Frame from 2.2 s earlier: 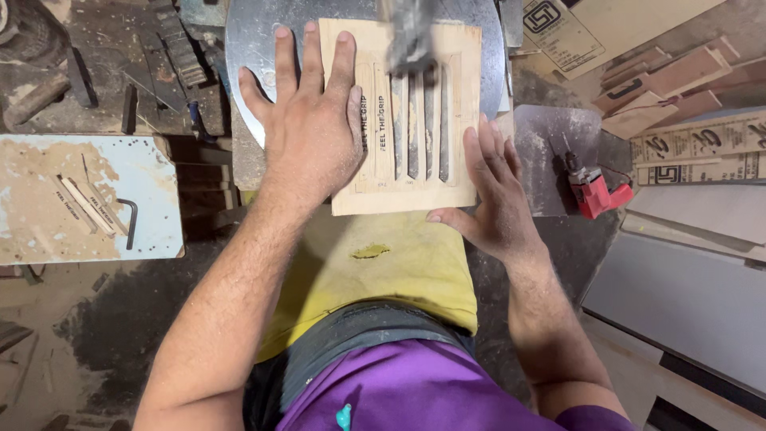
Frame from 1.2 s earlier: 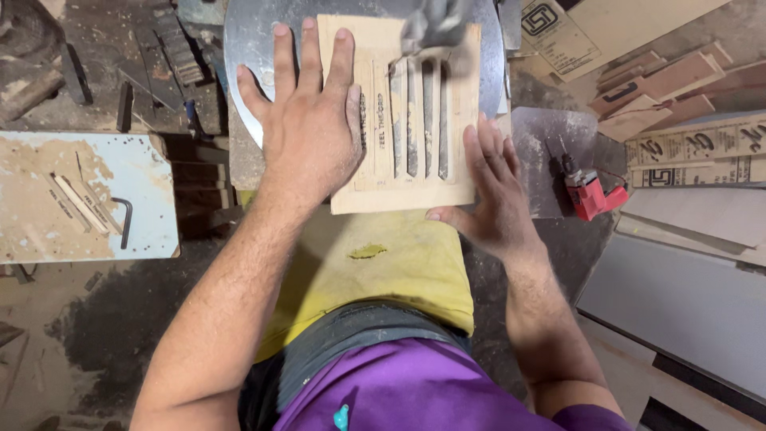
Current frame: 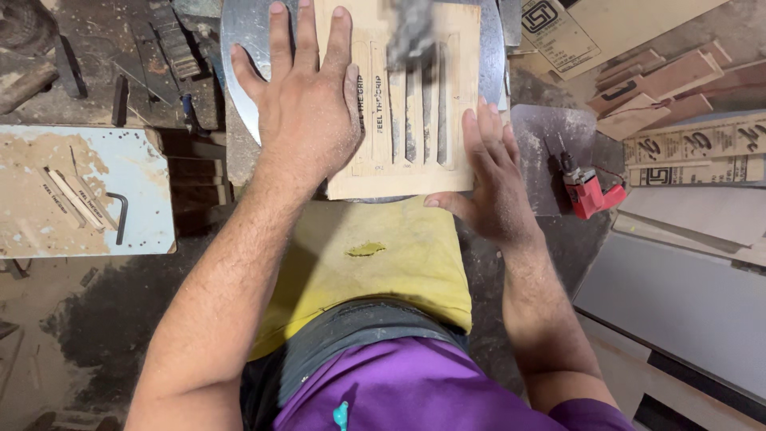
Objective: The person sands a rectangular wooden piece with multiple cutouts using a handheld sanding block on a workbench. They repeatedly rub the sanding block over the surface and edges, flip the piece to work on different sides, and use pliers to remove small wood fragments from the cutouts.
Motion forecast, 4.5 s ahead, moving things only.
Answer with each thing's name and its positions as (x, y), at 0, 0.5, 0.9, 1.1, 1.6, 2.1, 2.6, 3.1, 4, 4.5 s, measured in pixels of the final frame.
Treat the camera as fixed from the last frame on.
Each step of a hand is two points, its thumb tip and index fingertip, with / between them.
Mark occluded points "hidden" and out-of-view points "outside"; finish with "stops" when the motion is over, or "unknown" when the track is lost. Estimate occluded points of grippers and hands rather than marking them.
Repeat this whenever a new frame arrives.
slotted wooden board: (400, 97) (399, 91) (398, 86) (398, 86) (398, 79) (396, 75) (396, 72) (396, 68) (396, 63) (397, 58)
narrow printed wooden strip: (379, 104) (380, 98) (378, 93) (378, 93) (378, 88) (376, 83) (376, 79) (376, 76) (375, 68) (376, 63)
left hand: (350, 74)/(340, 14) (348, 69)/(336, 9) (348, 65)/(333, 5) (347, 63)/(333, 1) (346, 61)/outside (344, 55)/outside (342, 49)/outside (342, 42)/outside (342, 32)/outside (339, 32)/outside
right hand: (426, 207)/(471, 116) (429, 201)/(471, 106) (434, 196)/(473, 100) (435, 193)/(473, 99) (437, 188)/(472, 91) (437, 185)/(471, 90) (435, 182)/(471, 85) (433, 177)/(471, 81) (435, 168)/(472, 70) (435, 165)/(471, 63)

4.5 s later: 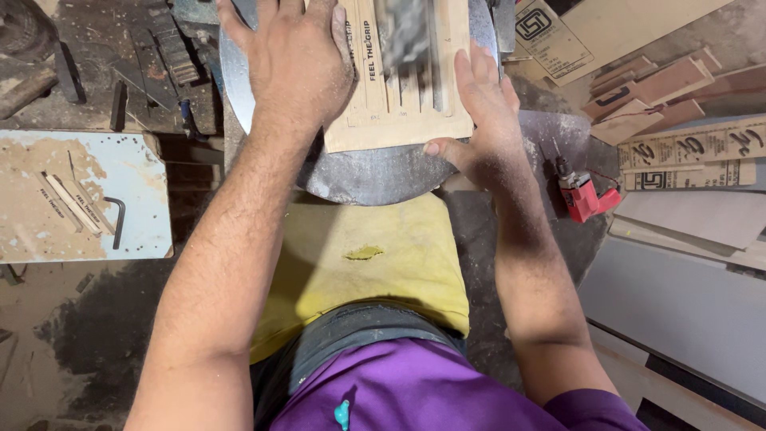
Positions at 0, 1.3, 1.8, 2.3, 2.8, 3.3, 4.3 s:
slotted wooden board: (390, 47) (386, 40) (385, 38) (385, 35) (386, 34) (385, 30) (367, 36)
narrow printed wooden strip: (370, 51) (366, 44) (363, 40) (363, 37) (362, 38) (361, 35) (346, 37)
left hand: (334, 19)/outside (328, 3)/outside unknown
right hand: (429, 154)/(463, 52) (424, 146)/(464, 48) (421, 143)/(462, 39) (422, 140)/(461, 38) (391, 130)/(462, 73) (394, 124)/(460, 64) (398, 109)/(453, 30)

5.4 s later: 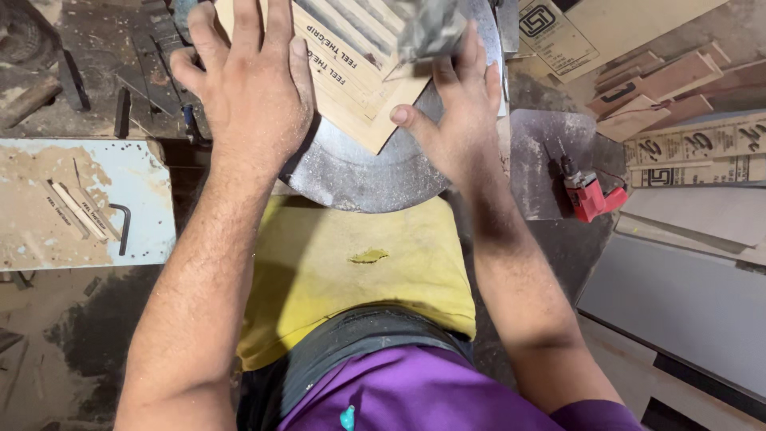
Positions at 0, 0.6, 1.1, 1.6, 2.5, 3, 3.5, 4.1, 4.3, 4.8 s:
slotted wooden board: (341, 36) (331, 41) (326, 40) (322, 52) (322, 65) stops
left hand: (288, 51)/outside (338, 88)/(331, 49) (351, 116)/(348, 77) (367, 160)/(350, 87) (388, 157)/(360, 93) (394, 153)/(361, 93) (392, 149)/(360, 88) stops
right hand: (389, 114)/(437, 47) (411, 109)/(430, 57) (421, 82)/(420, 66) (422, 78)/(405, 73) (400, 83)/(394, 50) (416, 74)/(395, 36) (406, 77)/(410, 31) (519, 53)/(512, 46) (484, 103)/(503, 63) (494, 63)/(504, 38)

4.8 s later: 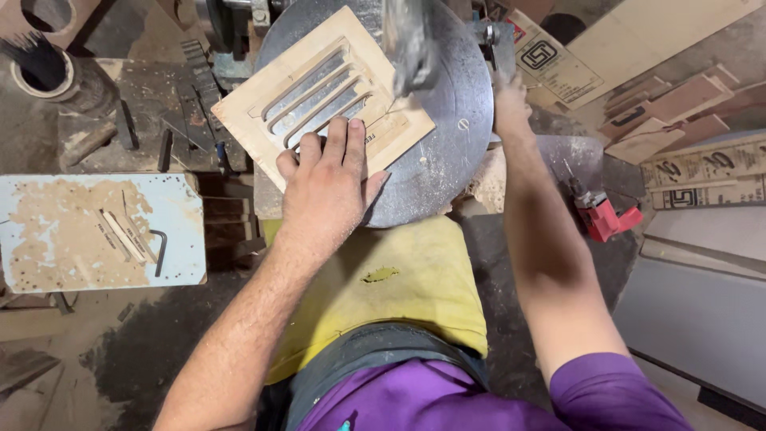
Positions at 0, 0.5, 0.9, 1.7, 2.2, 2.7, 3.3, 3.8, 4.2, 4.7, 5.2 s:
slotted wooden board: (321, 105) (323, 99) (318, 97) (326, 83) (313, 120) (331, 108) (318, 109) (341, 90) (332, 93) (341, 96) (335, 91)
narrow printed wooden strip: hidden hidden hidden hidden (131, 252) (138, 243) (111, 234) stops
left hand: (380, 177)/(353, 122) (378, 189)/(356, 122) (364, 180)/(344, 146) (327, 155)/(307, 132) (135, 276)/(133, 281) (159, 268)/(148, 272) (187, 198)/(165, 185) (297, 125)/(282, 86) (295, 128)/(278, 87) (294, 131)/(286, 93) (290, 136)/(284, 100)
right hand: (489, 94)/(497, 72) (397, 152)/(412, 102) (390, 164)/(410, 107) (413, 145)/(415, 115) (380, 163)/(401, 106) (382, 154)/(402, 100) (380, 159)/(409, 103) (385, 133)/(419, 79) (377, 158)/(400, 103) (356, 172)/(384, 116) (409, 139)/(413, 114)

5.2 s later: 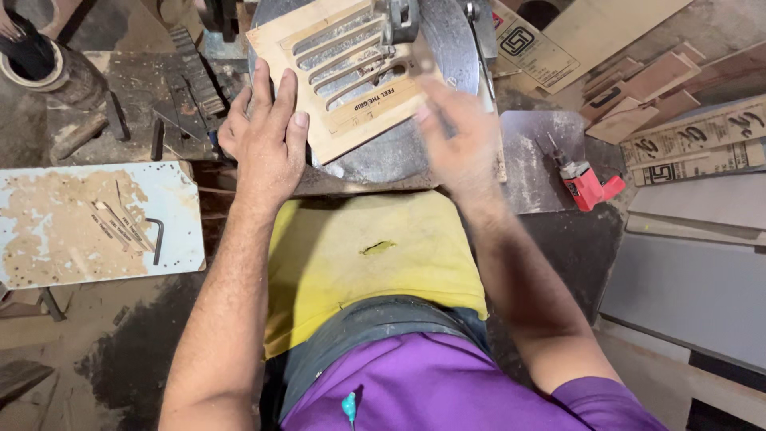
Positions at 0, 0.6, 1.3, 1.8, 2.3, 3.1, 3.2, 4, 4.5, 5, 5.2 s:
slotted wooden board: (345, 69) (346, 75) (350, 77) (354, 78) (351, 89) (349, 121) (350, 121) (348, 123) (347, 122) (323, 126) (328, 126)
left hand: (301, 117)/(293, 79) (300, 117)/(292, 79) (296, 117)/(292, 78) (299, 117)/(293, 78) (324, 137)/(300, 98) (367, 211)/(348, 195) (368, 212)/(348, 195) (370, 211)/(347, 195) (368, 209)/(345, 194) (296, 213)/(276, 197) (179, 188)/(175, 194)
right hand: (423, 113)/(427, 87) (378, 143)/(380, 130) (389, 145)/(393, 139) (384, 141)/(384, 135) (403, 149)/(409, 136) (422, 155)/(427, 138) (422, 155)/(426, 140) (420, 158)/(425, 139) (421, 160)/(437, 125) (436, 159)/(446, 139) (432, 165)/(441, 144)

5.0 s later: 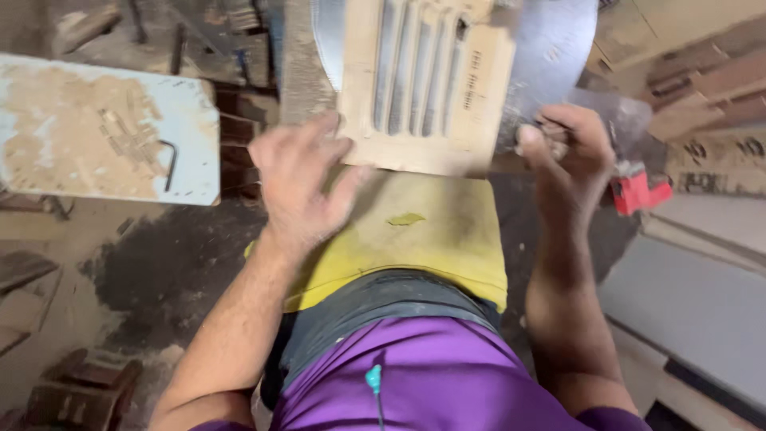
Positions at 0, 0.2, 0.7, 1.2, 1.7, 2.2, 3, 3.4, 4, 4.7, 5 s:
blue-handled pliers: (242, 66) (242, 66) (261, 68) (249, 71) (345, 188) (487, 247) (518, 124) (513, 125) (521, 134) (540, 161) (577, 194)
left hand: (362, 165)/(344, 142) (227, 104)/(221, 109) (276, 86)/(257, 89) (238, 81)/(235, 78) (315, 198)/(320, 174) (479, 250)/(487, 196) (453, 109)/(464, 49) (452, 108)/(464, 48) (456, 109)/(464, 49) (455, 104)/(459, 50) (460, 105)/(469, 60)
right hand: (527, 136)/(545, 115) (517, 142)/(539, 120) (533, 156)/(543, 128) (532, 163)/(542, 136) (497, 218)/(528, 130) (502, 322)/(479, 292) (550, 157)/(552, 135) (539, 164)/(539, 144) (544, 162)/(533, 168) (557, 223)/(540, 216) (588, 222)/(583, 216)

